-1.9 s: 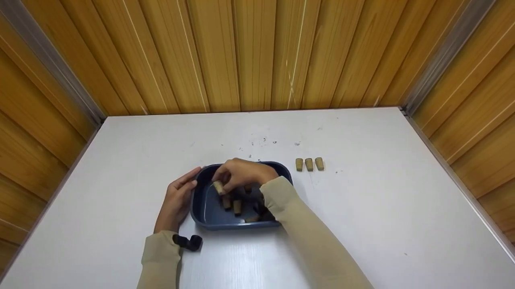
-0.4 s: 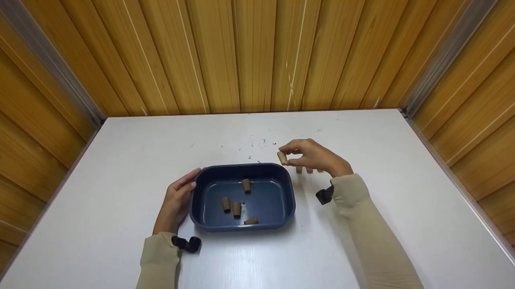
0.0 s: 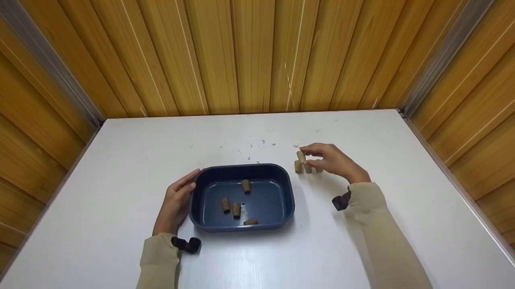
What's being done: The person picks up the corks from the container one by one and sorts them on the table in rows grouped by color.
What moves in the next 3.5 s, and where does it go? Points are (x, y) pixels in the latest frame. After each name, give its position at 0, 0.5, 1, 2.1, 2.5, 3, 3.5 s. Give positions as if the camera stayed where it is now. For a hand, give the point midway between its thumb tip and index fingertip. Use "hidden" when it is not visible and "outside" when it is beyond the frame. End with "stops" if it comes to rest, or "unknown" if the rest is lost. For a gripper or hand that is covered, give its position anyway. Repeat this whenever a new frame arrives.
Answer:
light tan cork: (302, 157) (321, 157) (329, 162) (328, 165) stops
right hand: (308, 159) (328, 160) (336, 163) (335, 166) (335, 166) (331, 160) (308, 154)

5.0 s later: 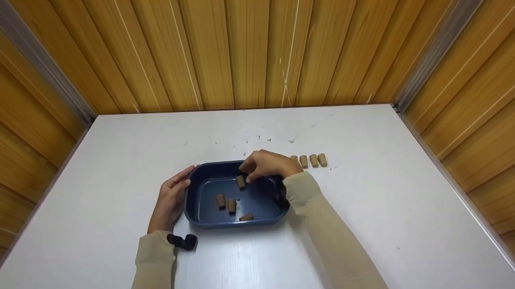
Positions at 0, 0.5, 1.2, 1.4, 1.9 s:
right hand: (248, 179) (246, 185) (242, 189) (241, 187) (240, 180)

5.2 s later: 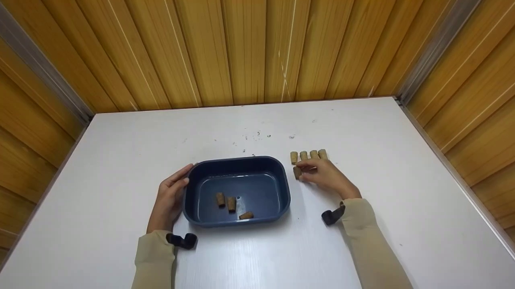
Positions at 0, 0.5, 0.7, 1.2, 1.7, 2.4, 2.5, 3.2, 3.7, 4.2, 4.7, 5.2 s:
right hand: (303, 174) (303, 174) (303, 174) (303, 174) (304, 170) (287, 158) (282, 158) (244, 173) (229, 182) (223, 194) (222, 202) (224, 197)

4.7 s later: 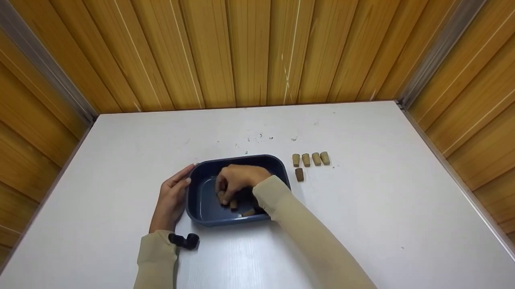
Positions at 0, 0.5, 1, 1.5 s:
dark brown cork: (222, 198) (222, 192) (229, 184) (240, 169)
right hand: (225, 203) (227, 198) (233, 186) (244, 173)

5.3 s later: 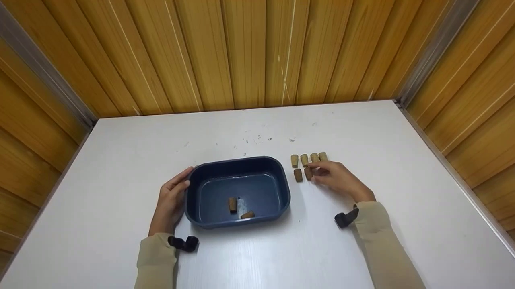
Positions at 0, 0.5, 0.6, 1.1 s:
right hand: (315, 175) (316, 172) (316, 170) (305, 161)

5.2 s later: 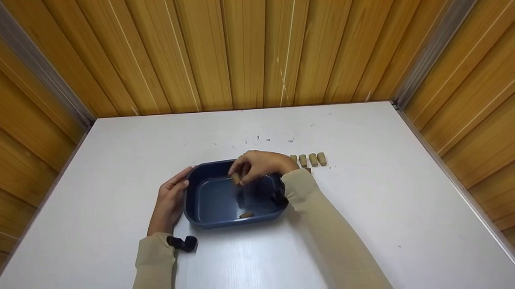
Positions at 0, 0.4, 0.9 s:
dark brown cork: (237, 179) (244, 171) (263, 164)
right hand: (240, 182) (249, 174) (268, 167)

